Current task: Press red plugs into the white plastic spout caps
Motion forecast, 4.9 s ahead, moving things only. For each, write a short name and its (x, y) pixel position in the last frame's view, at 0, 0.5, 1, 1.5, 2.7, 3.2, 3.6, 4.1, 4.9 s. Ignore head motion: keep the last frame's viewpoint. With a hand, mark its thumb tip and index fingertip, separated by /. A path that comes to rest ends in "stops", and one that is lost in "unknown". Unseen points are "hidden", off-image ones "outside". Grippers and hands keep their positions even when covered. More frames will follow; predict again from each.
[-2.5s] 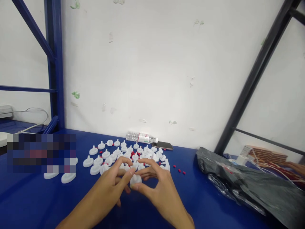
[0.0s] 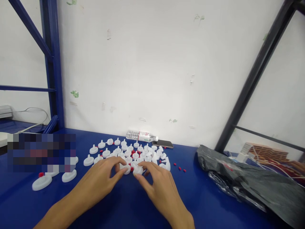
white plastic spout cap: (138, 170) (138, 171) (136, 174) (137, 172) (71, 171) stops
white plastic spout cap: hidden hidden hidden hidden hidden hidden (105, 166) (135, 170) (143, 166)
small red plug: hidden hidden (131, 167) (135, 166) (69, 164) stops
left hand: (126, 166)/(126, 167) (116, 171)/(117, 175) (131, 165)/(133, 164) (135, 167)/(135, 164) (59, 171)/(60, 175) (74, 166)/(70, 166) (106, 168)/(106, 162) (135, 168)/(133, 166) (105, 168)/(108, 174)
right hand: (136, 176)/(136, 168) (136, 176)/(136, 168) (134, 181)/(133, 168) (134, 178)/(135, 167) (143, 171)/(136, 172) (141, 172)/(135, 172) (142, 171)/(135, 173) (137, 175)/(136, 159) (143, 169)/(139, 159)

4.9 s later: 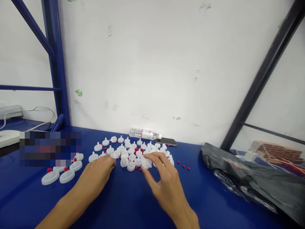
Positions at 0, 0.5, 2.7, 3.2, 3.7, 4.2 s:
white plastic spout cap: (146, 163) (149, 161) hidden hidden (44, 170) (44, 170)
small red plug: hidden (130, 160) hidden hidden (42, 162) (42, 162)
left hand: (109, 165)/(112, 170) (129, 161)/(129, 164) unknown
right hand: (147, 167)/(143, 156) (149, 167)/(143, 154) (144, 172)/(137, 162) (143, 175)/(136, 169) stops

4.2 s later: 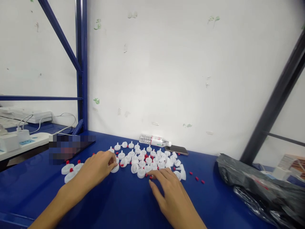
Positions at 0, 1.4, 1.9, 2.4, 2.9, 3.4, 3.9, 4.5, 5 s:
white plastic spout cap: hidden (149, 176) (147, 178) (148, 178) (86, 146) (85, 158) stops
white plastic spout cap: hidden hidden hidden hidden hidden hidden hidden (125, 164) (152, 180)
small red plug: hidden (123, 164) (139, 173) (117, 165) (99, 158) (85, 153) hidden hidden hidden
left hand: (115, 163)/(114, 168) (120, 164)/(122, 166) (140, 174)/(141, 177) unknown
right hand: (153, 182)/(146, 175) (149, 184)/(147, 170) (148, 187)/(145, 172) (147, 186)/(146, 172) (152, 179)/(148, 166) (152, 179)/(147, 175) (152, 179)/(147, 177) (152, 179)/(146, 178) (146, 187)/(146, 170)

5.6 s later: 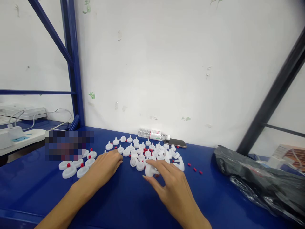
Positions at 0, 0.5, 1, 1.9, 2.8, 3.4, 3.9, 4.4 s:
white plastic spout cap: (151, 170) (150, 171) (149, 172) (150, 176) (127, 156) (91, 143) (92, 148) (92, 152)
small red plug: hidden hidden (139, 161) hidden (128, 148) (91, 139) (92, 144) hidden
left hand: (119, 160)/(121, 163) (117, 160)/(118, 162) (141, 161)/(141, 160) (152, 170)/(154, 170) (129, 151)/(127, 150) (91, 139)/(90, 140) (94, 143)/(93, 144) (94, 144)/(93, 147)
right hand: (147, 177)/(145, 162) (146, 179)/(145, 163) (146, 180)/(145, 166) (146, 181)/(145, 181) (148, 173)/(146, 161) (149, 174)/(144, 165) (148, 174)/(141, 166) (148, 175)/(141, 168)

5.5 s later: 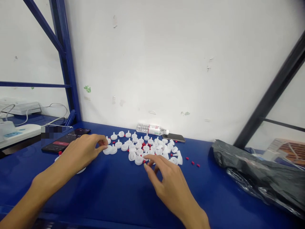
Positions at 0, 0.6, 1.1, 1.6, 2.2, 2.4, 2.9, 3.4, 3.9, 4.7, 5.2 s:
white plastic spout cap: (107, 150) (161, 153) (160, 154) (158, 154) (149, 163) (150, 162) (139, 149) (96, 137) (97, 139) hidden hidden
white plastic spout cap: (108, 141) (108, 141) (108, 141) (108, 141) (108, 141) (108, 141) (108, 141) (108, 141) (108, 141) (115, 135) (130, 142)
small red plug: hidden (149, 164) (147, 163) (145, 162) (146, 158) (147, 157) (140, 142) hidden hidden hidden hidden
left hand: (108, 145)/(107, 149) (142, 166)/(145, 162) unknown
right hand: (147, 167)/(142, 159) (158, 157)/(159, 150) (158, 156)/(158, 150) (156, 158)/(157, 150) (149, 169)/(145, 155) (147, 170)/(146, 154) (149, 168)/(156, 140) (155, 164)/(155, 148) (159, 162)/(155, 148) (156, 163)/(150, 150) (158, 155)/(160, 141)

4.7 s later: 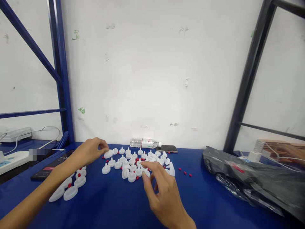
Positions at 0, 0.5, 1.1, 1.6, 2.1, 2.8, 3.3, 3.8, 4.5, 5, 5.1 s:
white plastic spout cap: (109, 154) (121, 159) (146, 168) (137, 172) (137, 176) (138, 178) (111, 149) (100, 153) (98, 152) stops
white plastic spout cap: (108, 155) (108, 155) (108, 155) (108, 155) (108, 155) (108, 155) (108, 155) (108, 155) (106, 155) (142, 141) (139, 142)
small red plug: hidden hidden hidden (131, 169) (130, 175) hidden hidden hidden hidden (96, 147) (96, 147)
left hand: (110, 150)/(108, 153) (129, 146)/(128, 148) (112, 156)/(110, 153) (132, 168)/(135, 168) (131, 173)/(137, 173) (136, 173)/(138, 175) (113, 146)/(111, 149) (106, 149)/(104, 146) (112, 147)/(110, 144) (141, 138)/(141, 142) (139, 140)/(140, 143)
right hand: (145, 177)/(139, 165) (147, 169)/(148, 155) (143, 172)/(146, 162) (139, 177)/(142, 165) (135, 183)/(140, 169) (134, 185)/(139, 171) (145, 173)/(142, 161) (147, 173)/(143, 161) (148, 175)/(142, 166) (144, 153)/(145, 142) (140, 150)/(143, 141)

